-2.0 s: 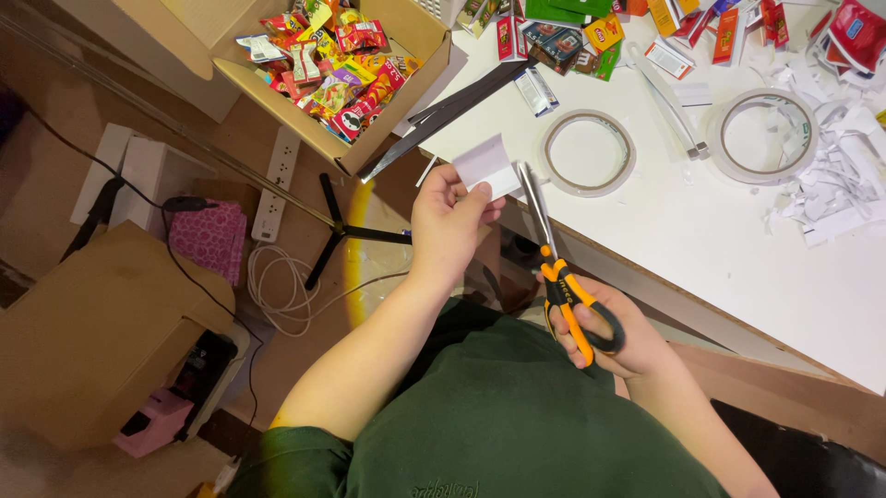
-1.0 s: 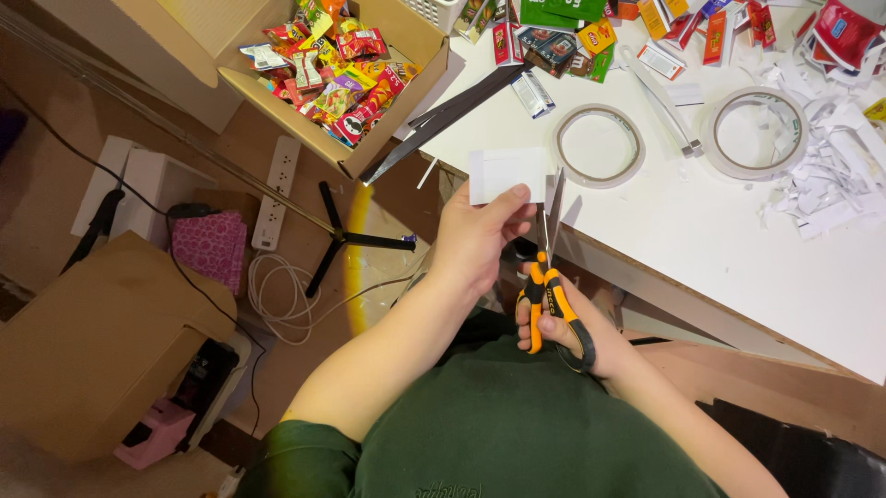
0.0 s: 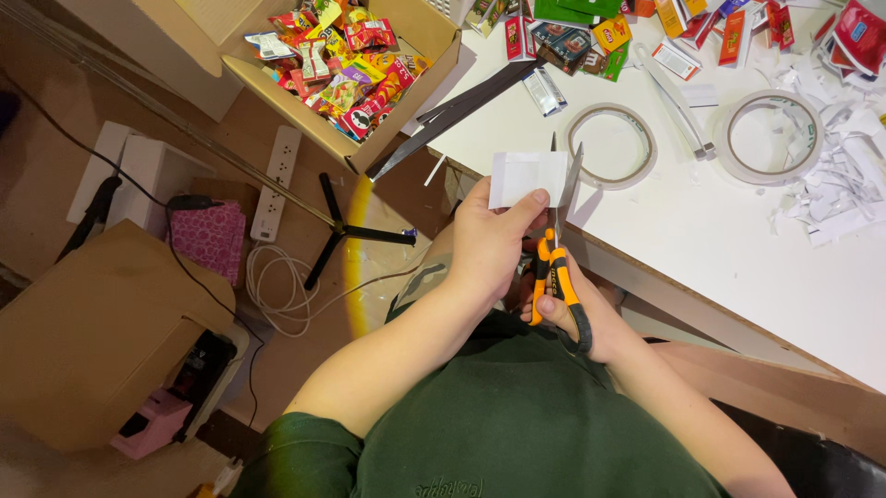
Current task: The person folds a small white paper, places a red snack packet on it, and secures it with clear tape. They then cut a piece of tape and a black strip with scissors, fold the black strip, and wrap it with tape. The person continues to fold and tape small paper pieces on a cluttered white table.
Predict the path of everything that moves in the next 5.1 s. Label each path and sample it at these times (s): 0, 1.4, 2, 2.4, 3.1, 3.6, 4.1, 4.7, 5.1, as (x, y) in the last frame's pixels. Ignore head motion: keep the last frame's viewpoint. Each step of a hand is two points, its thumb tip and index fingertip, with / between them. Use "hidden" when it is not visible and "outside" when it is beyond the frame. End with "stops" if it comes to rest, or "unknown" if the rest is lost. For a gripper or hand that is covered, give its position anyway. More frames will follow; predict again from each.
orange and black scissors: (556, 253) (572, 261) (570, 262) (571, 262) (567, 262) (568, 262) (572, 262) (574, 264) (574, 272)
small folded white paper: (527, 178) (552, 191) (551, 192) (552, 193) (547, 195) (533, 186) (544, 167) (546, 150) (548, 159)
left hand: (544, 188)/(530, 181) (568, 202)/(553, 195) (569, 207)/(553, 195) (571, 206)/(556, 194) (564, 208)/(550, 199) (544, 202)/(526, 185) (537, 193)/(507, 151) (545, 180)/(543, 154) (544, 188)/(527, 150)
right hand: (538, 300)/(539, 253) (542, 305)/(555, 262) (539, 300)/(551, 273) (539, 299)/(550, 281) (534, 297)/(550, 289) (545, 303)/(544, 280) (557, 304)/(544, 275) (560, 307)/(546, 276) (594, 328)/(536, 286)

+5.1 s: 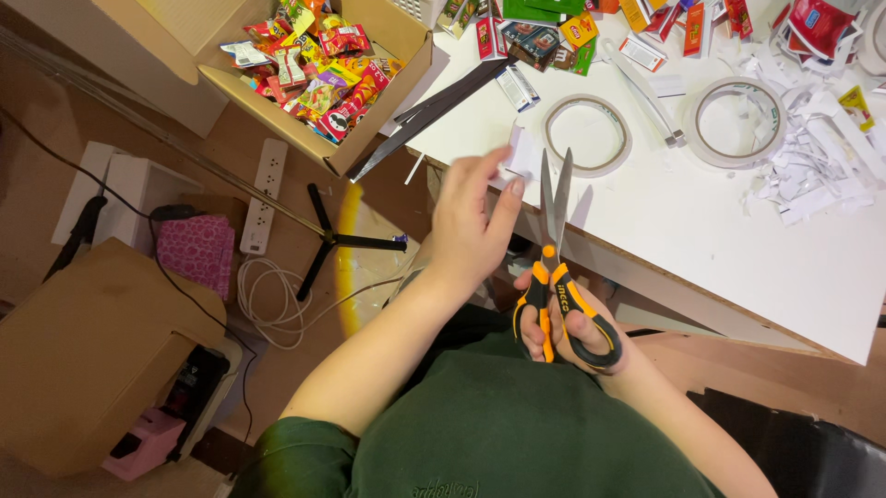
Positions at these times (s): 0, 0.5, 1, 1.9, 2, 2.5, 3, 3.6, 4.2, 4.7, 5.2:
orange and black scissors: (552, 263) (556, 271) (557, 273) (556, 267) (555, 266) (603, 245) (627, 201) (624, 145) (629, 171) (662, 151) (527, 178)
small folded white paper: (521, 154) (524, 152) (524, 152) (524, 152) (524, 152) (524, 152) (525, 159) (531, 174) (525, 175) (481, 194) (481, 194)
thin white tape offcut: hidden (540, 210) (521, 204) (474, 190) (469, 189) (444, 182) stops
left hand: (517, 181)/(500, 145) (531, 201)/(548, 200) (520, 193)/(528, 193) (459, 165)/(456, 183) (459, 165)/(457, 187) (493, 216)/(489, 217) (515, 201)/(510, 164) (524, 230)/(514, 183) (528, 240)/(526, 199) (457, 152)/(452, 134) (411, 110)/(414, 107)
right hand: (573, 315)/(518, 280) (602, 325)/(517, 296) (610, 328)/(521, 298) (590, 318)/(519, 286) (589, 319)/(517, 285) (574, 300)/(575, 248) (619, 258)/(636, 194) (637, 205)/(645, 143) (659, 233)/(644, 163) (665, 205)/(678, 146) (522, 231)/(531, 169)

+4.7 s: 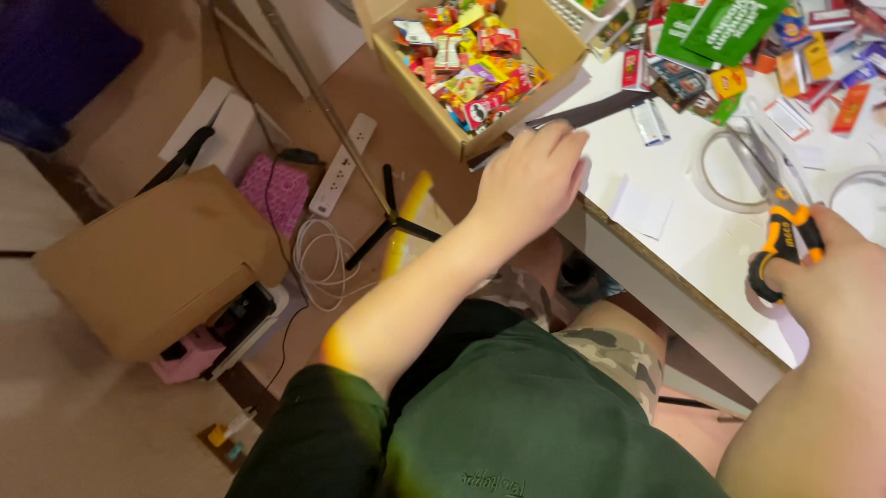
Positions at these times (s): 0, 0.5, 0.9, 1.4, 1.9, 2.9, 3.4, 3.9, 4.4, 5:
orange and black scissors: (782, 212) (642, 204) (606, 210) (571, 210) (534, 193) (552, 203) (559, 208) (555, 213) (553, 215) (550, 263)
left hand: (581, 163)/(581, 144) (534, 113)/(537, 111) (524, 124)/(528, 125) (525, 120)/(523, 131) (515, 128)/(515, 138) (519, 125)/(522, 126) (517, 135)/(518, 141) (508, 134)/(510, 147) (518, 131)/(515, 139) (520, 141)/(522, 125)
right hand: (772, 267)/(801, 211) (625, 254)/(647, 196) (596, 255)/(599, 217) (565, 250)/(554, 237) (516, 255)/(519, 206) (537, 246)/(534, 216) (544, 251)/(540, 221) (540, 256)/(535, 226) (537, 260)/(533, 230) (534, 304)/(530, 277)

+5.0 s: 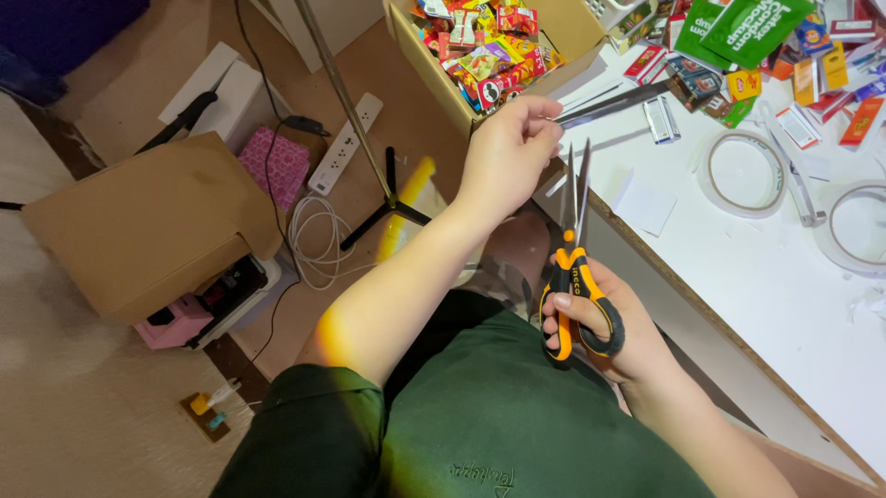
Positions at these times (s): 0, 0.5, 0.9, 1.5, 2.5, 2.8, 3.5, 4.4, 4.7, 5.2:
orange and black scissors: (573, 256) (575, 268) (571, 270) (572, 283) (717, 238) (716, 228) (723, 227) stops
short black strip: (592, 108) (598, 166) (596, 168) (544, 136) (597, 180) (606, 201) (641, 228) (585, 243) (578, 246) (575, 252)
left hand: (554, 130)/(557, 115) (542, 168)/(552, 157) (541, 175)/(550, 168) (519, 154)/(529, 160) (560, 187)/(550, 199) (577, 207)/(571, 218) (597, 239)/(595, 245) (586, 252)/(579, 246) (564, 259)/(573, 256) (553, 257)/(559, 261)
right hand: (552, 297)/(548, 270) (549, 312)/(552, 294) (546, 324)/(553, 291) (555, 341)/(567, 278) (720, 293)/(736, 251) (725, 283)/(735, 244) (641, 236)/(648, 227) (596, 256)/(600, 236) (592, 246)/(591, 232) (576, 253)/(569, 246)

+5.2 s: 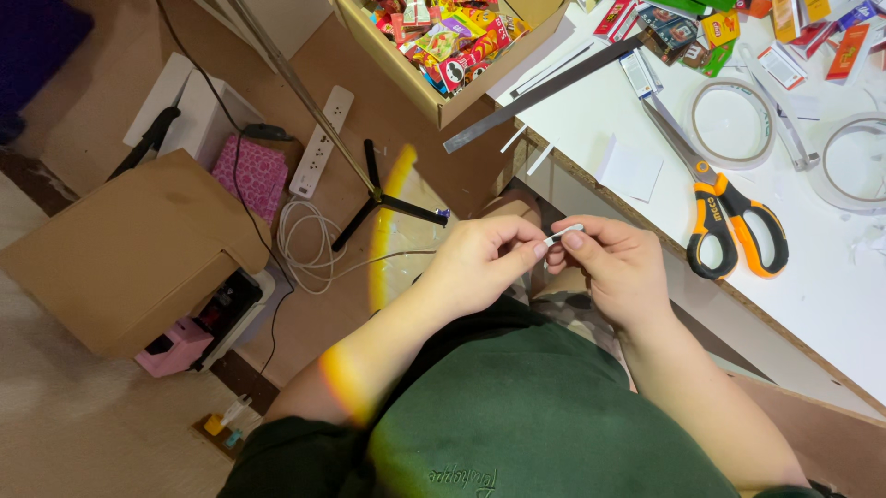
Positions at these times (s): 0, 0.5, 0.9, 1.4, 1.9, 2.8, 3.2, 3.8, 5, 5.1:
orange and black scissors: (712, 185) (712, 185) (712, 185) (712, 185) (707, 188) (688, 198) (574, 249) (569, 276) stops
short black strip: (562, 234) (561, 238) (557, 237) (559, 235) (543, 209) (537, 201) (522, 177) (490, 167) (499, 180) (501, 181)
left hand: (540, 243)/(546, 247) (547, 241)/(550, 241) (544, 248)/(549, 249) (544, 243)/(547, 245) (532, 220)/(535, 224) (528, 208)/(530, 214) (511, 191)/(515, 191) (483, 174)/(485, 174) (494, 184)/(494, 194) (496, 184)/(496, 195)
right hand: (563, 234)/(556, 227) (570, 234)/(558, 233) (570, 228)/(566, 242) (597, 232)/(580, 236) (732, 245)/(729, 201) (673, 244)/(730, 175) (569, 315)/(573, 248) (576, 337)/(567, 273) stops

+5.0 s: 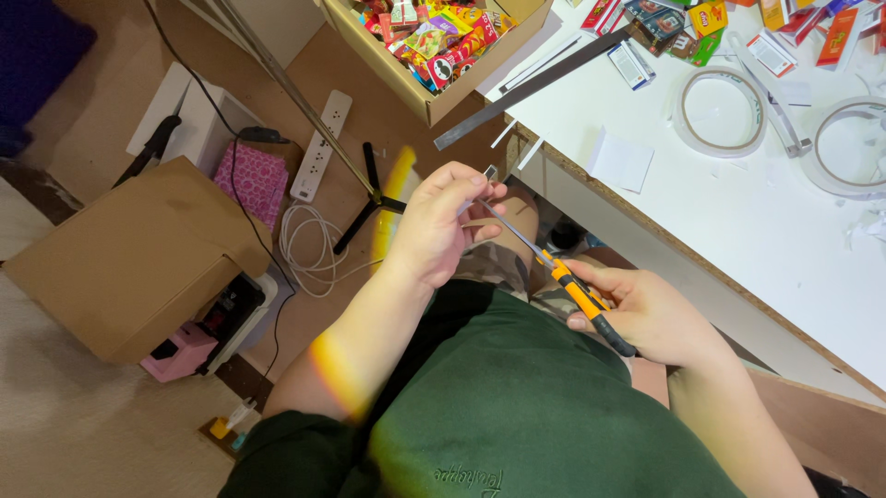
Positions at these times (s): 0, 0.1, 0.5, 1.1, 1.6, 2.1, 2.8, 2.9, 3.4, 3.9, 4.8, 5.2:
orange and black scissors: (556, 268) (557, 269) (557, 268) (594, 234) (610, 227) (620, 234) (600, 252) (598, 256) (621, 250) (713, 196) (709, 171) (709, 171)
short black strip: (489, 174) (491, 175) (493, 177) (518, 110) (577, 56) (566, 84) (551, 148) (545, 150) (541, 149) (588, 204) (615, 209) (611, 205)
left hand: (483, 178)/(484, 188) (485, 178)/(486, 189) (488, 183)/(490, 190) (512, 118)/(518, 126) (574, 65)/(580, 66) (556, 90)/(560, 104) (537, 148)/(548, 159) (532, 152)/(544, 161) (532, 157)/(542, 162) (580, 213)/(589, 211) (612, 217)/(616, 216) (607, 212)/(608, 212)
right hand: (567, 326)/(563, 265) (566, 328)/(563, 265) (569, 326)/(565, 265) (584, 293)/(595, 241) (598, 276)/(596, 229) (633, 286)/(586, 240) (626, 302)/(600, 307) (630, 298)/(602, 306) (621, 302)/(612, 288) (730, 256)/(732, 197) (642, 219)/(649, 212) (672, 201)/(676, 196)

